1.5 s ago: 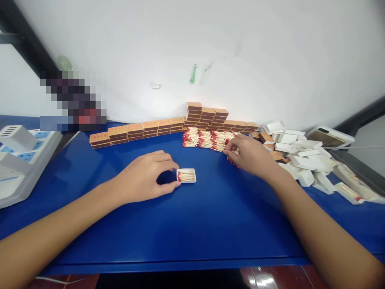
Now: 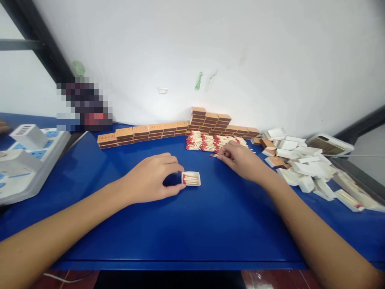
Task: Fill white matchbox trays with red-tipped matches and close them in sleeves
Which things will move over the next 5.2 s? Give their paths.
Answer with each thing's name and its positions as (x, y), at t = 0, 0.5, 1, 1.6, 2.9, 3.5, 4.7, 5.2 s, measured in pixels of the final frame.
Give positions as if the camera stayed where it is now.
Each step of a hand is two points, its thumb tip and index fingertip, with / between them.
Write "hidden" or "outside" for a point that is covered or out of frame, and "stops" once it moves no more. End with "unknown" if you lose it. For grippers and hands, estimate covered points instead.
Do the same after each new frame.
small bunch of red-tipped matches: (216, 156) (215, 155) (215, 157) (191, 175) hidden hidden hidden hidden
small bunch of red-tipped matches: hidden hidden hidden hidden (220, 155) (190, 175) hidden hidden
right hand: (220, 156)/(223, 158) (222, 155)/(222, 158) (221, 154)/(222, 158) (196, 174)/(196, 176) (225, 154)/(225, 159) (197, 172)/(195, 175) (226, 153)/(227, 158) (227, 154)/(228, 158)

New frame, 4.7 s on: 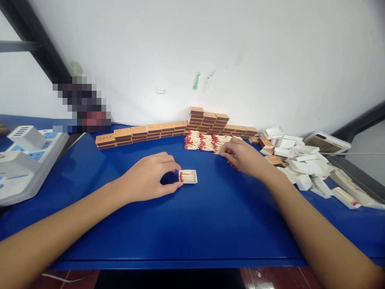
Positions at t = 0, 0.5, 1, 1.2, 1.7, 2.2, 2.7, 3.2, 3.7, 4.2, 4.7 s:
small bunch of red-tipped matches: hidden hidden (216, 156) (197, 167) (189, 176) hidden hidden hidden hidden hidden hidden
small bunch of red-tipped matches: hidden hidden hidden hidden hidden hidden (214, 156) (189, 175) hidden hidden hidden
right hand: (224, 152)/(225, 158) (225, 153)/(226, 157) (220, 155)/(221, 160) (204, 166)/(204, 169) (195, 175)/(195, 180) (226, 151)/(225, 155) (220, 155)/(220, 158) (196, 171)/(196, 175) (214, 155)/(212, 159) (224, 152)/(225, 157) (221, 152)/(224, 157)

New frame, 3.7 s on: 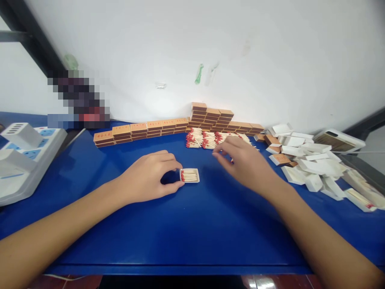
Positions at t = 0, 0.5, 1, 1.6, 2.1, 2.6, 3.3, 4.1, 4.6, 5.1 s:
small bunch of red-tipped matches: hidden hidden (222, 152) (189, 174) (191, 175) hidden hidden hidden hidden hidden
small bunch of red-tipped matches: hidden hidden hidden hidden hidden hidden hidden (215, 157) (206, 158) (189, 176)
right hand: (217, 154)/(215, 157) (227, 151)/(229, 156) (224, 151)/(227, 156) (194, 171)/(194, 175) (195, 169)/(195, 172) (211, 151)/(216, 150) (218, 151)/(220, 154) (219, 157)/(222, 159) (211, 157)/(213, 160) (197, 178)/(197, 181)

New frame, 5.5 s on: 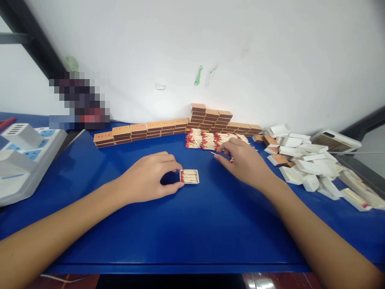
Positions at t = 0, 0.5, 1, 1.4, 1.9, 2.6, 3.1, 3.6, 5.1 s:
small bunch of red-tipped matches: hidden hidden hidden (209, 151) (209, 154) (210, 155) (189, 174) hidden hidden
right hand: (217, 156)/(219, 155) (213, 151)/(215, 153) (210, 149)/(212, 151) (212, 150)/(213, 153) (214, 154)/(215, 157) (213, 154)/(216, 157) (192, 172)/(195, 175) (211, 151)/(212, 152) (195, 172)/(195, 175)

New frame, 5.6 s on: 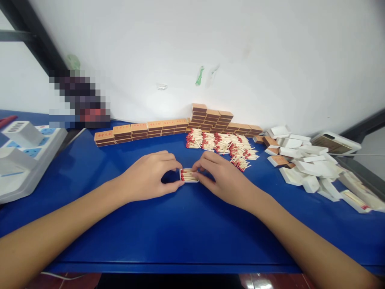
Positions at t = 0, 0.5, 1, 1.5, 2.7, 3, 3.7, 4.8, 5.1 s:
small bunch of red-tipped matches: hidden hidden hidden (210, 152) (190, 176) (190, 176) hidden hidden hidden
small bunch of red-tipped matches: hidden hidden hidden hidden hidden hidden (209, 151) (205, 155) (190, 171)
right hand: (196, 172)/(194, 173) (199, 171)/(200, 175) (211, 154)/(211, 154) (211, 152)/(212, 154) (192, 176)/(195, 178) (193, 176)/(195, 178) (212, 151)/(211, 153) (208, 154)/(209, 158) (193, 170)/(195, 173)

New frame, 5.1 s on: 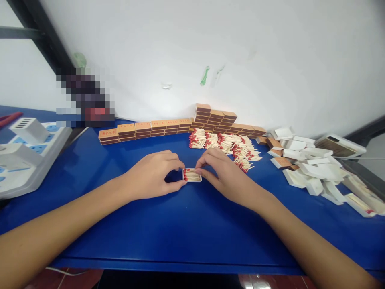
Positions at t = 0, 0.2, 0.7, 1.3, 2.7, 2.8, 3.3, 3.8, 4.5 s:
small bunch of red-tipped matches: hidden hidden hidden (210, 151) (210, 150) (210, 150) (211, 151) (192, 169) (193, 173)
right hand: (196, 169)/(199, 172) (194, 172)/(196, 175) (217, 154)/(217, 154) (214, 151)/(215, 152) (214, 149)/(215, 153) (214, 150)/(215, 153) (214, 151)/(215, 155) (196, 168)/(196, 173) (195, 171)/(197, 173)

